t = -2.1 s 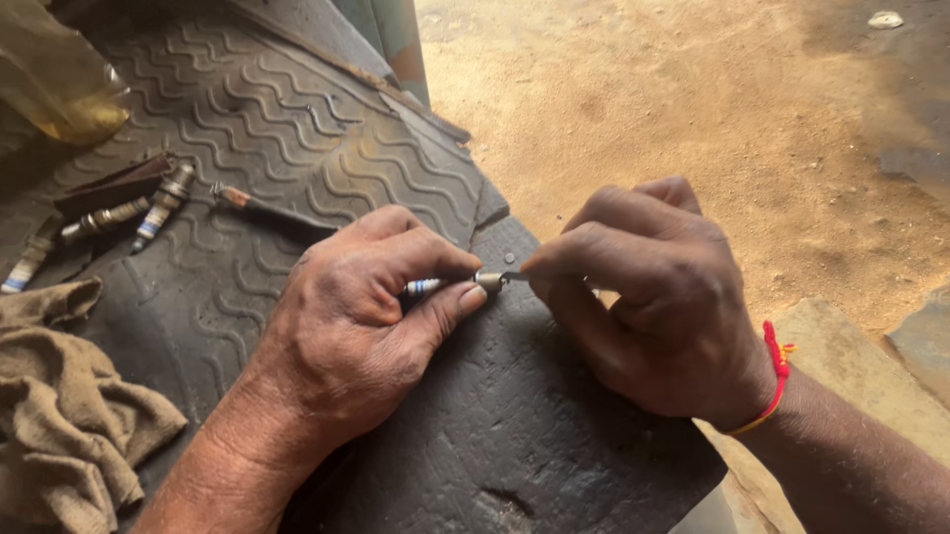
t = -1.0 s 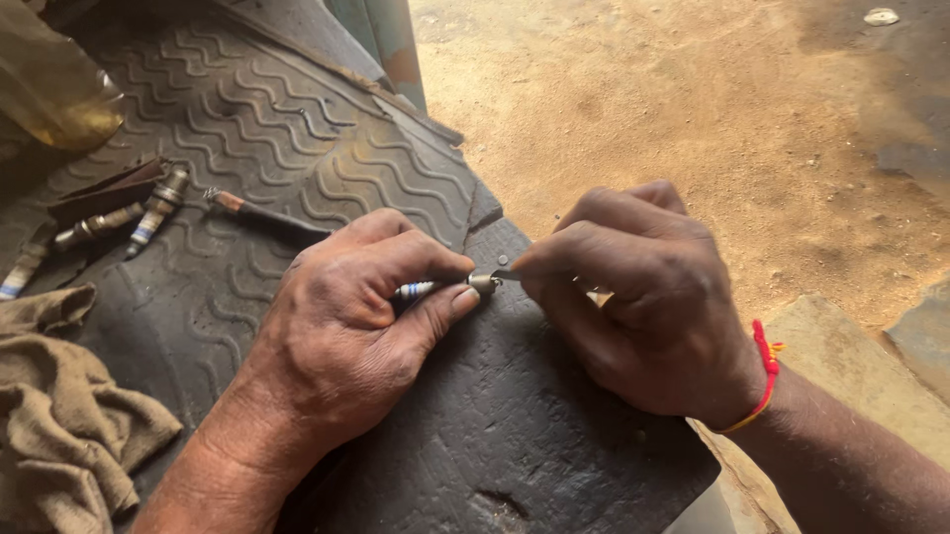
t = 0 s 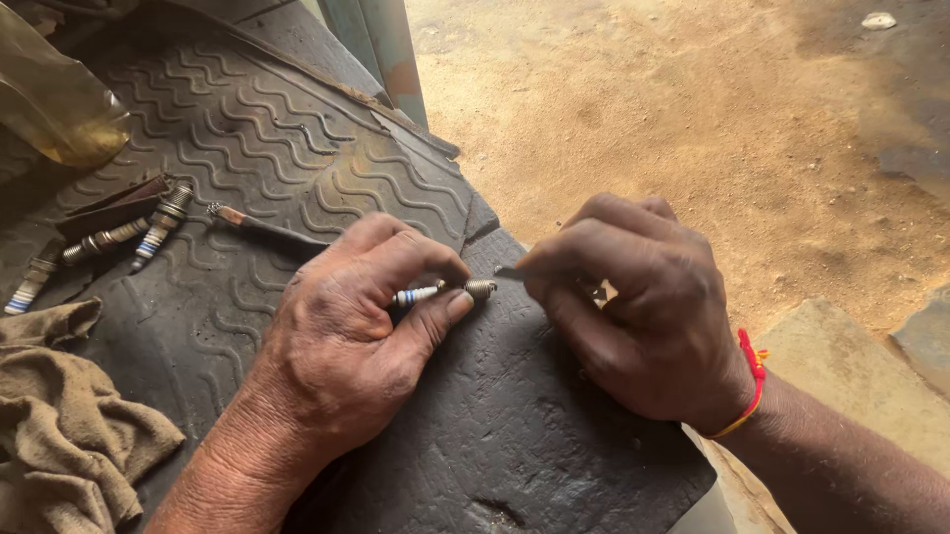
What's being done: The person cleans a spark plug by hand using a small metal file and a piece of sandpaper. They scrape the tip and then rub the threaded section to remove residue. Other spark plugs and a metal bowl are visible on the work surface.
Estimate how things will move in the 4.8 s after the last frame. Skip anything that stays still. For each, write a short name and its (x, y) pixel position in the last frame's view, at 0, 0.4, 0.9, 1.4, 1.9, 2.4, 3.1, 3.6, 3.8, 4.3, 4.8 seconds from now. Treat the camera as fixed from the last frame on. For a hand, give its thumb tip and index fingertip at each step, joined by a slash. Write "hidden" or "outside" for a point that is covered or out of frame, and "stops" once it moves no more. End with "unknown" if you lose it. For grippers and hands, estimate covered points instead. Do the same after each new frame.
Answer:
spark plug with blue-striped insulator: (445, 292) (444, 292) (444, 292) (445, 289) (443, 292) (466, 298) (452, 312) (469, 299) (470, 296) (475, 305) (451, 297)
left hand: (459, 304)/(458, 288) (467, 300)/(465, 282) (469, 298)/(462, 287) (468, 286)/(465, 278) (470, 278)/(464, 281) (469, 314)/(458, 286) (465, 332)/(465, 302) (473, 311)/(469, 282) (473, 303)/(453, 283) (487, 324)/(474, 293) (468, 318)/(467, 289)
right hand: (530, 273)/(526, 278) (524, 285)/(516, 283) (522, 294)/(520, 299) (525, 280)/(520, 280) (525, 298)/(516, 298) (530, 288)/(521, 289) (526, 293)/(521, 289) (536, 299)/(524, 291) (528, 298)/(526, 295) (528, 295)/(525, 294) (526, 277)/(525, 279)

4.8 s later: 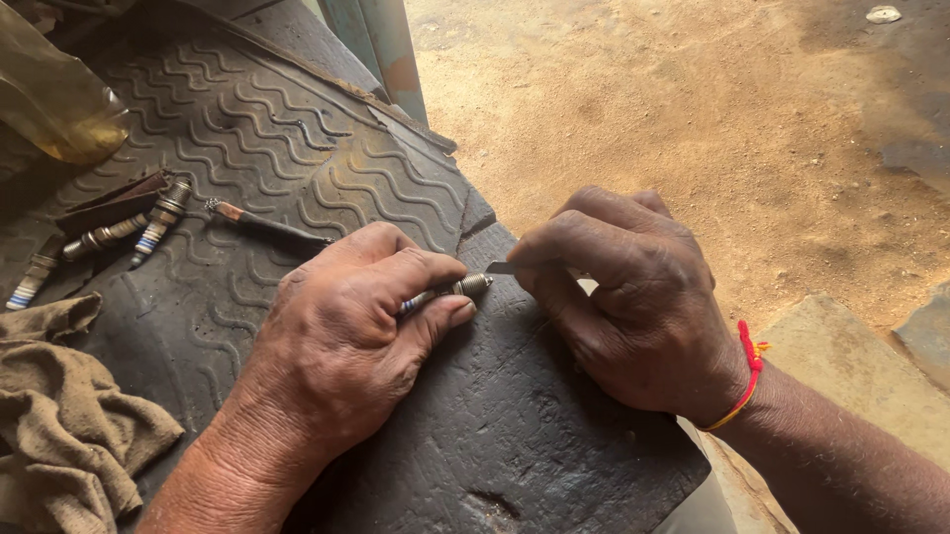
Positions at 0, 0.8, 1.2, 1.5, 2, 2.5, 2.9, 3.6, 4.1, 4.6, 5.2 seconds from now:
small flat metal file blade: (506, 268) (498, 273) (499, 277) (497, 272) (496, 273) (496, 280) (496, 279) (494, 286) (491, 292) (490, 291) (489, 278)
left hand: (464, 311)/(464, 283) (469, 306)/(464, 264) (467, 304)/(461, 286) (465, 303)/(458, 276) (461, 306)/(458, 278) (460, 300)/(457, 274) (450, 298)/(454, 268) (456, 297)/(453, 277) (451, 293)/(448, 276) (452, 292)/(450, 281) (452, 286)/(437, 281)
right hand: (522, 270)/(521, 272) (518, 273)/(515, 281) (522, 278)/(511, 286) (514, 275)/(513, 278) (516, 276)/(508, 281) (520, 278)/(514, 287) (518, 280)/(516, 288) (516, 278)/(513, 296) (514, 285)/(514, 301) (505, 289)/(504, 295) (496, 281)/(501, 292)

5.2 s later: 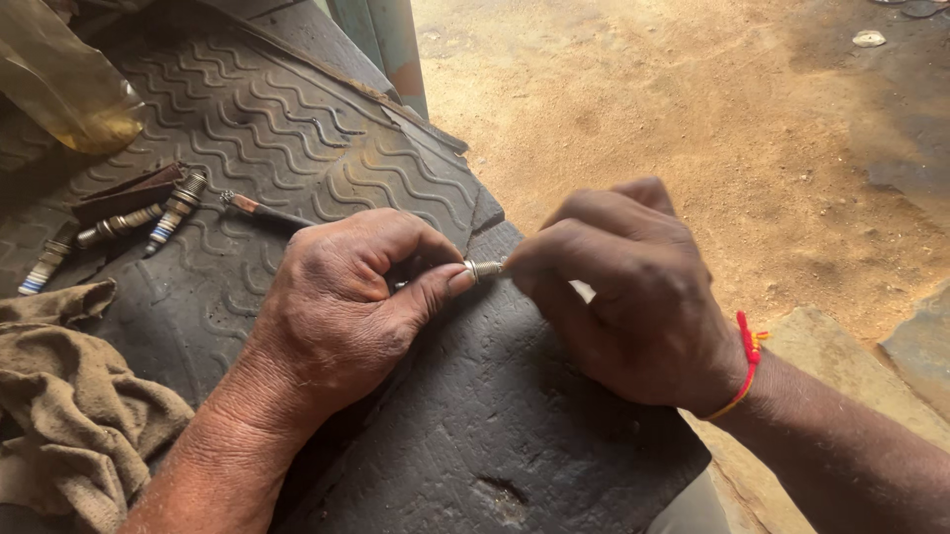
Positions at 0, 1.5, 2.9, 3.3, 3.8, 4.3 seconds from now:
small flat metal file blade: (506, 268) (514, 259) (496, 269) (486, 240) (483, 243) (478, 241)
left hand: (468, 276)/(453, 272) (457, 283)/(458, 265) (467, 301)/(453, 281) (461, 273)/(423, 283) (476, 274)/(426, 287) (447, 252)/(410, 296)
right hand: (513, 271)/(518, 282) (514, 265)/(530, 274) (513, 288)/(485, 261) (506, 284)/(481, 253) (504, 287)/(477, 249) (500, 287)/(469, 251)

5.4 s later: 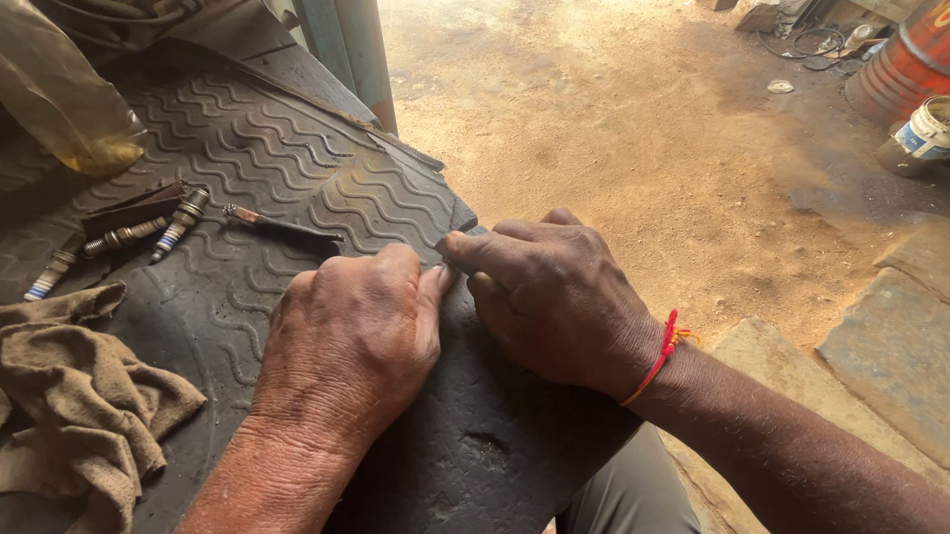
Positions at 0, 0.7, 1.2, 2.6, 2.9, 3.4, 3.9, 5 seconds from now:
spark plug with blue-striped insulator: (444, 268) (427, 279) (430, 289) (433, 277) (432, 287) (429, 281) (439, 274) (430, 277)
left hand: (440, 270)/(409, 294) (442, 281)/(401, 297) (454, 294)/(414, 278) (439, 284)/(412, 289) (456, 300)/(416, 296) (433, 283)/(402, 297) (431, 273)/(395, 304) (449, 281)/(400, 280)

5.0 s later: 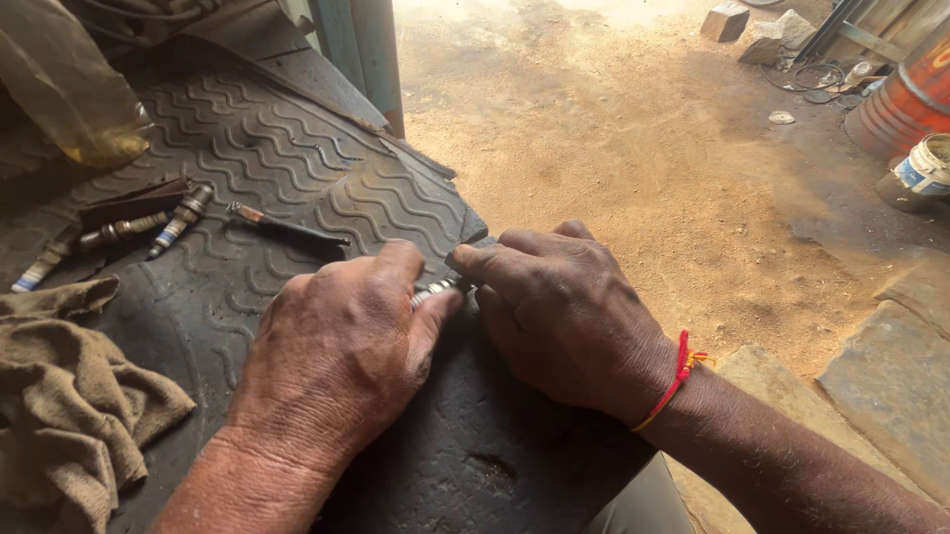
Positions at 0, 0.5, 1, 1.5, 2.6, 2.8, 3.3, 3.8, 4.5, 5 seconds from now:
spark plug with blue-striped insulator: (436, 291) (425, 285) (433, 286) (436, 287) (427, 302) (432, 303) (180, 230) (455, 401) (296, 311) (285, 261)
small flat metal file blade: (466, 254) (523, 237) (508, 242) (474, 255) (476, 227) (424, 265) (285, 283) hidden hidden (278, 309)
brown cloth rag: (74, 406) (74, 406) (74, 406) (74, 406) (74, 406) (74, 406) (74, 406) (132, 359) outside outside
left hand: (456, 296)/(406, 293) (435, 304)/(430, 282) (435, 298)/(435, 279) (433, 291)/(435, 283) (435, 316)/(440, 286) (436, 312)/(434, 281) (211, 240)/(203, 232) (442, 414)/(412, 359) (323, 328)/(281, 296) (297, 274)/(279, 246)
right hand: (485, 291)/(460, 264) (553, 254)/(535, 249) (519, 289)/(499, 265) (495, 284)/(496, 282) (488, 248)/(487, 250) (477, 274)/(474, 278) (342, 305)/(332, 295) (136, 333)/(142, 316) (111, 290)/(123, 268) (244, 147)/(252, 145)

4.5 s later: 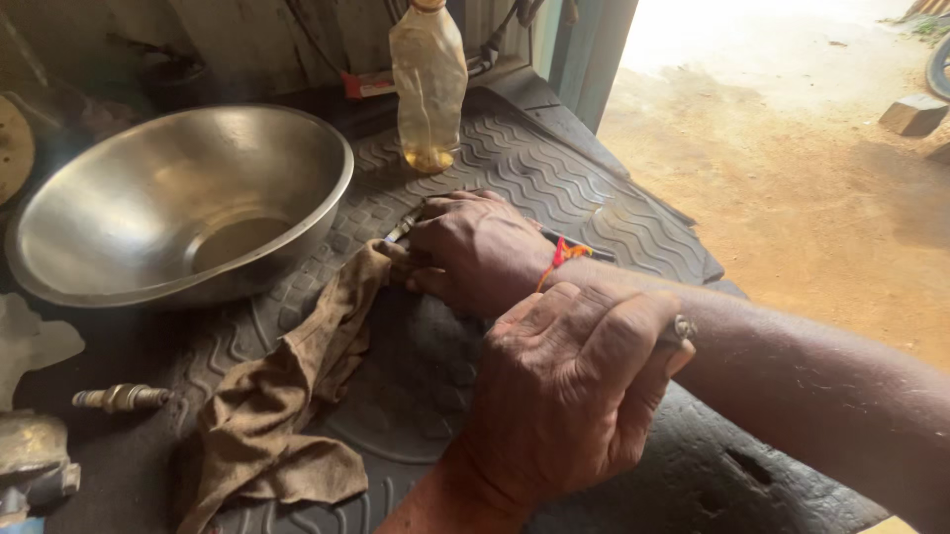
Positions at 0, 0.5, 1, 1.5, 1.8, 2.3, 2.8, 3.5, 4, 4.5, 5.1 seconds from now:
spark plug with blue-striped insulator: (675, 332) (590, 288) (561, 285) (563, 300) (566, 297) (562, 295) (555, 295) (542, 309) (572, 301) stops
folded dark brown sandpaper: (475, 219) (475, 219) (489, 158) (664, 266) (647, 284) (640, 284) (623, 304) (610, 311) (654, 307) (655, 303) (635, 316)
left hand: (695, 350)/(668, 319) (595, 300)/(588, 276) (575, 298)/(560, 278) (576, 310)/(573, 282) (575, 305)/(568, 281) (572, 303)/(566, 282) (567, 307)/(556, 290) (575, 303)/(565, 290) (586, 312)/(577, 289) stops
right hand: (409, 283)/(415, 268) (493, 187)/(494, 185) (457, 180)/(461, 149) (656, 261)/(612, 242) (630, 271)/(602, 274) (618, 277)/(593, 283) (586, 298)/(567, 280) (583, 307)/(586, 291) (599, 295)/(602, 289) (605, 286)/(596, 282) (607, 312)/(586, 292)

